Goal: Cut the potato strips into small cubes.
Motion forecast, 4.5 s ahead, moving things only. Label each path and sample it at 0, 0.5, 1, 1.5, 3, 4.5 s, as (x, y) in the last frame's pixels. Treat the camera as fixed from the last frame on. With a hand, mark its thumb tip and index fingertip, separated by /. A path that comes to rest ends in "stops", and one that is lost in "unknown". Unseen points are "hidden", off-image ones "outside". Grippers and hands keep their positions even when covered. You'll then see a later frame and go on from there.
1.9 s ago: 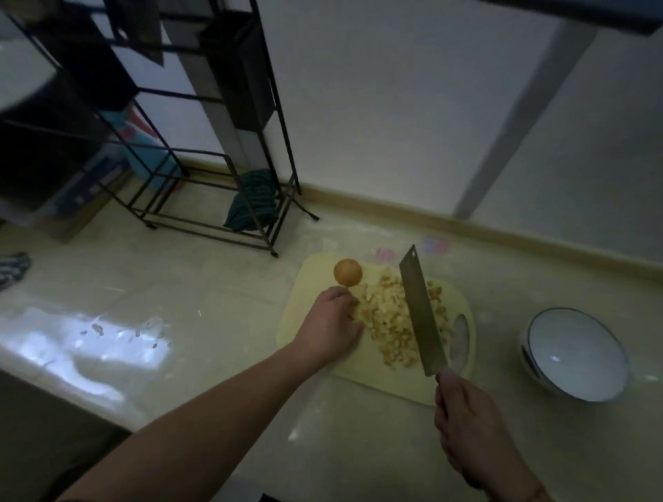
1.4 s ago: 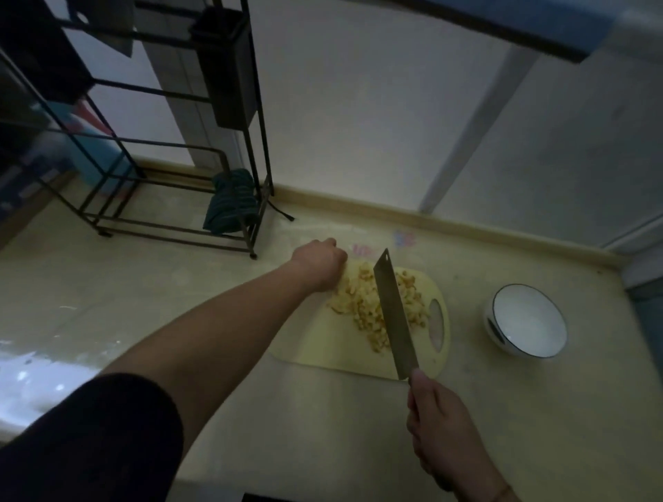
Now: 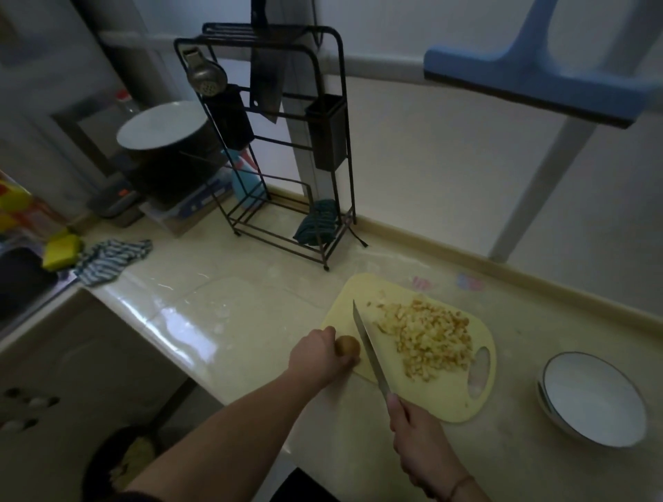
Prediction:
steel cleaver: (373, 354) (365, 341) (374, 334) (377, 330) (418, 357) (382, 319)
brown-skinned potato chunk: (347, 347) (349, 338) (356, 334) hidden hidden (355, 333)
left hand: (355, 354)/(331, 345) (355, 348)/(340, 327) (355, 346)/(362, 324) (374, 341)/(374, 331) (421, 350)/(411, 331) (356, 350)/(357, 329)
right hand: (389, 392)/(389, 427) (381, 374)/(386, 409) (385, 367)/(393, 400) (399, 365)/(412, 383) (422, 389)/(442, 403) (402, 359)/(404, 389)

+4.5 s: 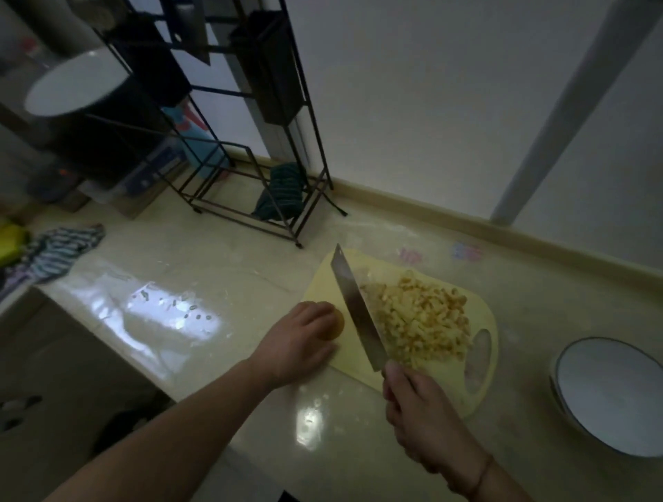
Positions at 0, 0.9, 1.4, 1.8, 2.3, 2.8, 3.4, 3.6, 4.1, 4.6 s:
steel cleaver: (359, 311) (353, 311) (347, 312) (341, 314) (346, 333) (346, 317) (339, 323) (339, 325) (334, 309) (338, 317)
left hand: (334, 342)/(337, 316) (336, 336)/(336, 308) (335, 327)/(340, 305) (334, 326)/(338, 310) (333, 325)/(337, 310) (327, 323)/(332, 310) (329, 324)/(333, 312) (330, 324)/(333, 310) (328, 322)/(333, 309) (322, 320)/(324, 311)
right hand: (383, 360)/(386, 397) (375, 348)/(383, 388) (366, 348)/(377, 386) (361, 353)/(368, 391) (363, 377)/(365, 403) (371, 364)/(372, 397) (361, 375)/(364, 404) (361, 385)/(361, 406) (348, 348)/(355, 385) (359, 368)/(363, 402)

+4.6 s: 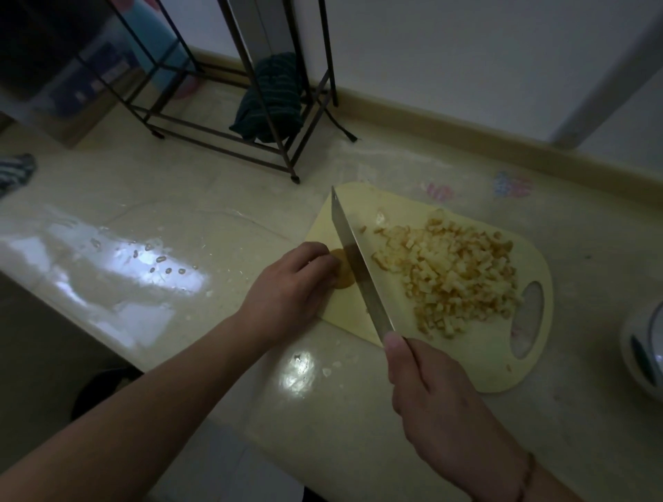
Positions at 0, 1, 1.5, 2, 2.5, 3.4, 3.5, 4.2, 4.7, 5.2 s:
steel cleaver: (362, 267) (362, 280) (350, 255) (351, 266) (353, 274) (330, 261) (332, 263) (329, 248) (336, 254) (323, 256)
brown-skinned potato chunk: (341, 268) (348, 270) (345, 270) (342, 269) (340, 269) (332, 275) (334, 274) (330, 271) stops
left hand: (331, 272)/(332, 262) (340, 277)/(342, 261) (338, 275)/(339, 262) (333, 275)/(333, 267) (334, 276)/(336, 266) (330, 274)/(330, 271) (329, 275)/(330, 272) (327, 275)/(330, 271) (327, 278)/(328, 274) (319, 279)/(321, 277)
right hand: (399, 337)/(396, 379) (408, 359)/(394, 381) (377, 311)/(385, 355) (392, 336)/(393, 377) (390, 354)/(390, 387) (372, 330)/(377, 370) (370, 332)/(375, 369) (355, 297)/(369, 342) (367, 305)/(379, 356) (358, 319)/(367, 361)

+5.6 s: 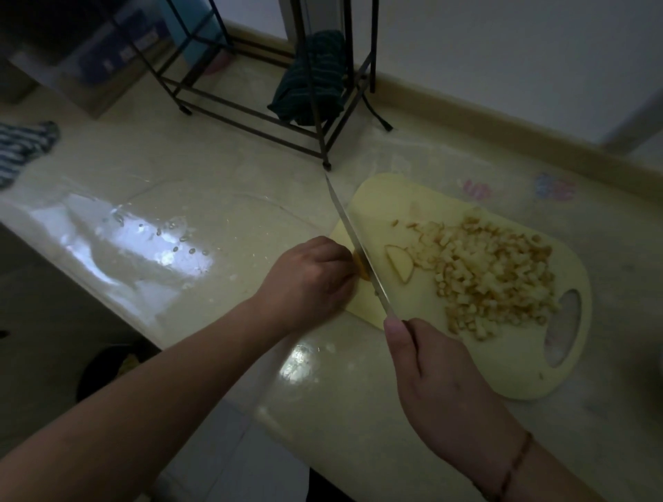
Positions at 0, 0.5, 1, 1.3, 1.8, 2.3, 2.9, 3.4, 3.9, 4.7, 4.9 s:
steel cleaver: (362, 250) (360, 241) (393, 219) (387, 195) (395, 249) (496, 233) (481, 252) (402, 300) (419, 323) (547, 304) (529, 309)
brown-skinned potato chunk: (359, 264) (360, 266) (381, 250) (376, 226) (394, 227) stops
half-moon potato slice: hidden hidden hidden hidden hidden hidden hidden (423, 324) (412, 344) (409, 325) (407, 321)
left hand: (352, 274)/(356, 270) (354, 272)/(358, 269) (378, 262)/(371, 258) (376, 232)/(368, 233) (304, 230)/(325, 222) (392, 260)/(422, 259) (382, 291)/(379, 266) (321, 248)/(326, 235) (403, 351)/(420, 320) (398, 319)/(411, 313) (380, 307)/(391, 292)
right hand: (397, 323)/(401, 359) (386, 301)/(395, 347) (429, 268)/(428, 314) (409, 244)/(409, 293) (434, 320)/(437, 355) (523, 310)/(510, 364) (512, 338)/(501, 389) (433, 381)/(466, 407) (422, 393)/(458, 402) (580, 433)/(573, 444) (567, 430)/(551, 449)

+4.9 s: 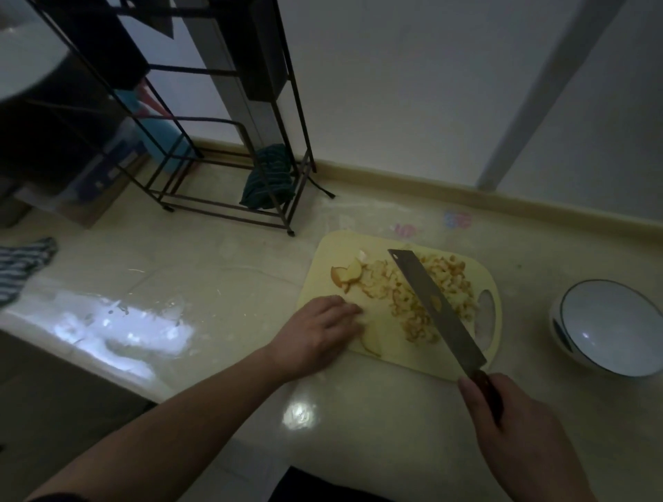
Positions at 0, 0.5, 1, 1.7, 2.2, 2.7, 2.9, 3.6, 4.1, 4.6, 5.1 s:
steel cleaver: (439, 311) (412, 310) (410, 311) (423, 310) (399, 324) (394, 324) (394, 325) (391, 321) (381, 321) (372, 331) (376, 332)
left hand: (351, 334)/(358, 320) (336, 307)/(333, 289) (338, 291)/(335, 271) (382, 323)/(372, 285) (372, 355)/(372, 330) (370, 351)/(375, 326) (369, 350)/(376, 327) (356, 340)/(358, 320) (359, 335)/(352, 328) (364, 332)/(364, 330) (362, 333)/(364, 331)
right hand: (467, 381)/(477, 403) (444, 384)/(448, 404) (430, 384)/(443, 411) (447, 370)/(441, 414) (430, 377)/(429, 416) (433, 370)/(436, 411) (436, 371)/(439, 410) (433, 367)/(434, 406) (415, 373)/(419, 405) (402, 388)/(410, 415) (408, 383)/(419, 415)

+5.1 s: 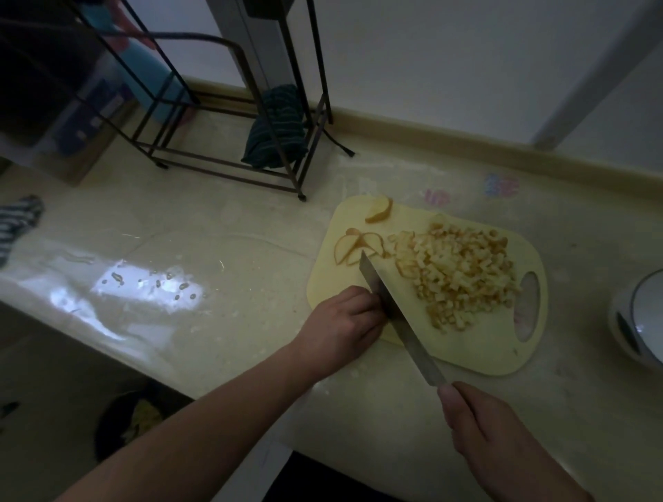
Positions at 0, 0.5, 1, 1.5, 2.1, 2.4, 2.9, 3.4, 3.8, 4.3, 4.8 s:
steel cleaver: (401, 321) (400, 318) (432, 321) (419, 320) (417, 342) (411, 327) (418, 303) (406, 317) (411, 322) (408, 299) (403, 319)
left hand: (382, 317)/(383, 313) (380, 318)/(378, 314) (371, 314)/(380, 295) (393, 318)/(379, 298) (390, 319)/(387, 315) (391, 318)/(389, 314) (389, 316)/(387, 312) (380, 317)/(381, 310) (384, 316)/(386, 308) (380, 308)/(379, 303) (375, 313)/(374, 310)
right hand: (441, 385)/(449, 418) (440, 388)/(443, 418) (480, 401)/(478, 432) (461, 398)/(456, 420) (453, 417)/(462, 451) (448, 394)/(462, 430) (471, 364)/(477, 399) (463, 382)/(472, 413) (467, 384)/(482, 414) (466, 341)/(479, 372) (471, 369)/(488, 396)

